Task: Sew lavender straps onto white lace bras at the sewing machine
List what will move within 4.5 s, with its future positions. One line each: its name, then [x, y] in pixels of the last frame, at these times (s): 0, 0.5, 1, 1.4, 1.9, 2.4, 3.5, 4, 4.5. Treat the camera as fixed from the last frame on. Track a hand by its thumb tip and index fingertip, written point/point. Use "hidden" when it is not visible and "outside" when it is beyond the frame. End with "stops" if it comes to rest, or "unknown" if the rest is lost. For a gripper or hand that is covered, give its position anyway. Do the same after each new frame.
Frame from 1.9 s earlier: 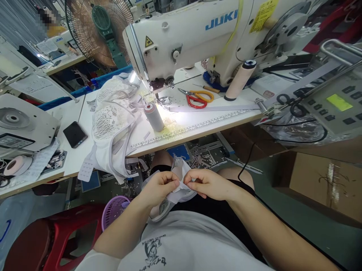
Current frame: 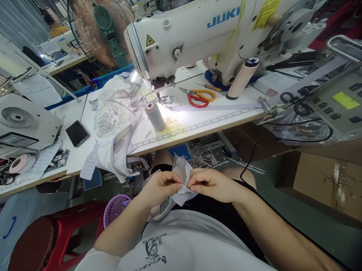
white lace bra: [179, 188] [178, 188] [173, 192] [165, 193] [164, 195] [164, 195] [169, 200] [176, 191] [177, 190]
left hand: [185, 186]/[181, 186] [174, 188]/[180, 190] [162, 192]/[171, 195] [157, 189]/[161, 191] [156, 189]/[160, 192] [157, 189]/[161, 192] [169, 190]/[166, 189] [183, 188]/[180, 186] [183, 186]/[180, 186]
right hand: [190, 188]/[189, 192] [192, 184]/[190, 189] [182, 190]/[177, 194] [177, 189]/[171, 192] [173, 187]/[168, 191] [173, 187]/[170, 191] [179, 185]/[178, 192] [185, 186]/[184, 189] [186, 185]/[185, 188]

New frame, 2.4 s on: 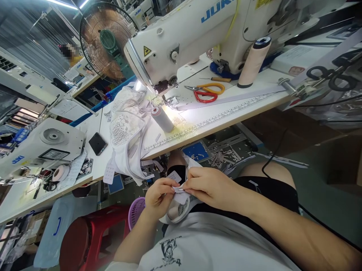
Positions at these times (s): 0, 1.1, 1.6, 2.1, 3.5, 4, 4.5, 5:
white lace bra: [179, 196] [184, 201] [191, 192] [192, 191] [195, 191] stops
left hand: [172, 191]/[175, 193] [183, 191]/[181, 191] [197, 189]/[194, 186] [197, 186]/[194, 187] stops
right hand: [187, 188]/[185, 193] [194, 186]/[194, 193] [199, 187]/[199, 190] [201, 185]/[200, 189] [204, 185]/[201, 187] stops

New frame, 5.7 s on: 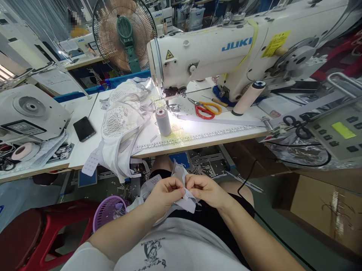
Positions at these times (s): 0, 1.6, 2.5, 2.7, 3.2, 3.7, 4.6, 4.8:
white lace bra: [182, 196] [179, 190] [176, 190] [176, 189] [174, 189] stops
hand sewing needle with thread: hidden [221, 190] [178, 177] [178, 177] hidden hidden hidden hidden
left hand: [190, 190]/[184, 193] [176, 174]/[171, 179] [176, 175]/[173, 178] [176, 174]/[173, 179] [171, 180]/[174, 179] [173, 187]/[179, 186] [172, 185]/[177, 184] [173, 185]/[177, 184]
right hand: [190, 192]/[190, 194] [233, 201]/[226, 196] [184, 182]/[177, 183] [184, 182]/[178, 184] [182, 182]/[175, 182] [185, 187]/[177, 185] stops

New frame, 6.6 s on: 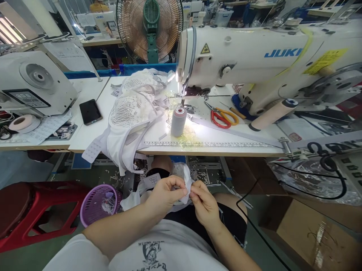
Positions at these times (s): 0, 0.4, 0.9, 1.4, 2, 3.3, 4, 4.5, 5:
white lace bra: [179, 191] [177, 190] [177, 190] [179, 191] [183, 195] [191, 205] [192, 199] [190, 199] [183, 202]
hand sewing needle with thread: hidden hidden hidden hidden hidden hidden [260, 185] [254, 184] [192, 194]
left hand: [190, 191]/[185, 192] [190, 192]/[186, 193] [190, 193]/[186, 193] [190, 191]/[186, 193] [180, 187]/[185, 189] [197, 200]/[187, 198] [194, 194]/[184, 194] [192, 196]/[183, 195] [190, 202]/[180, 201]
right hand: [192, 193]/[186, 190] [192, 195]/[186, 191] [192, 195]/[188, 189] [192, 191]/[192, 183] [189, 191]/[185, 185] [189, 194]/[193, 200] [292, 182]/[292, 184] [277, 182]/[272, 181] [200, 198]/[192, 199]

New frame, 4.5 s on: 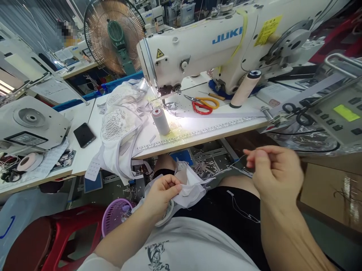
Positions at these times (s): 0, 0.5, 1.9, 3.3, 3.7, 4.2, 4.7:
white lace bra: [184, 190] [180, 194] [180, 191] [180, 197] [180, 198] [181, 199] [184, 193]
hand sewing needle with thread: [239, 160] [186, 184] [189, 192] hidden hidden hidden hidden
left hand: [184, 186]/[179, 188] [184, 192]/[178, 194] [180, 196]/[180, 196] [171, 203]/[175, 213] [170, 203]/[178, 210] [173, 205]/[179, 207] [195, 194]/[186, 189]
right hand: [256, 151]/[253, 152] [193, 186]/[187, 189] [197, 191]/[192, 196] [195, 202]/[189, 208] [195, 203]/[188, 208] [199, 203]/[189, 208] [197, 189]/[195, 194]

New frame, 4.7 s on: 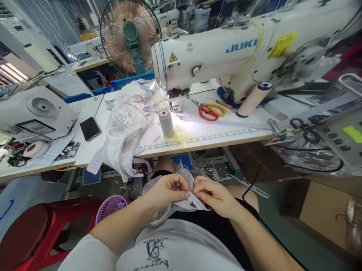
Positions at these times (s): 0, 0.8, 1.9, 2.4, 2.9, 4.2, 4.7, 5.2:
left hand: [194, 197]/[186, 191] [200, 192]/[192, 186] [201, 196]/[193, 189] [199, 194]/[192, 188] [194, 192]/[190, 195] [195, 193]/[191, 195] stops

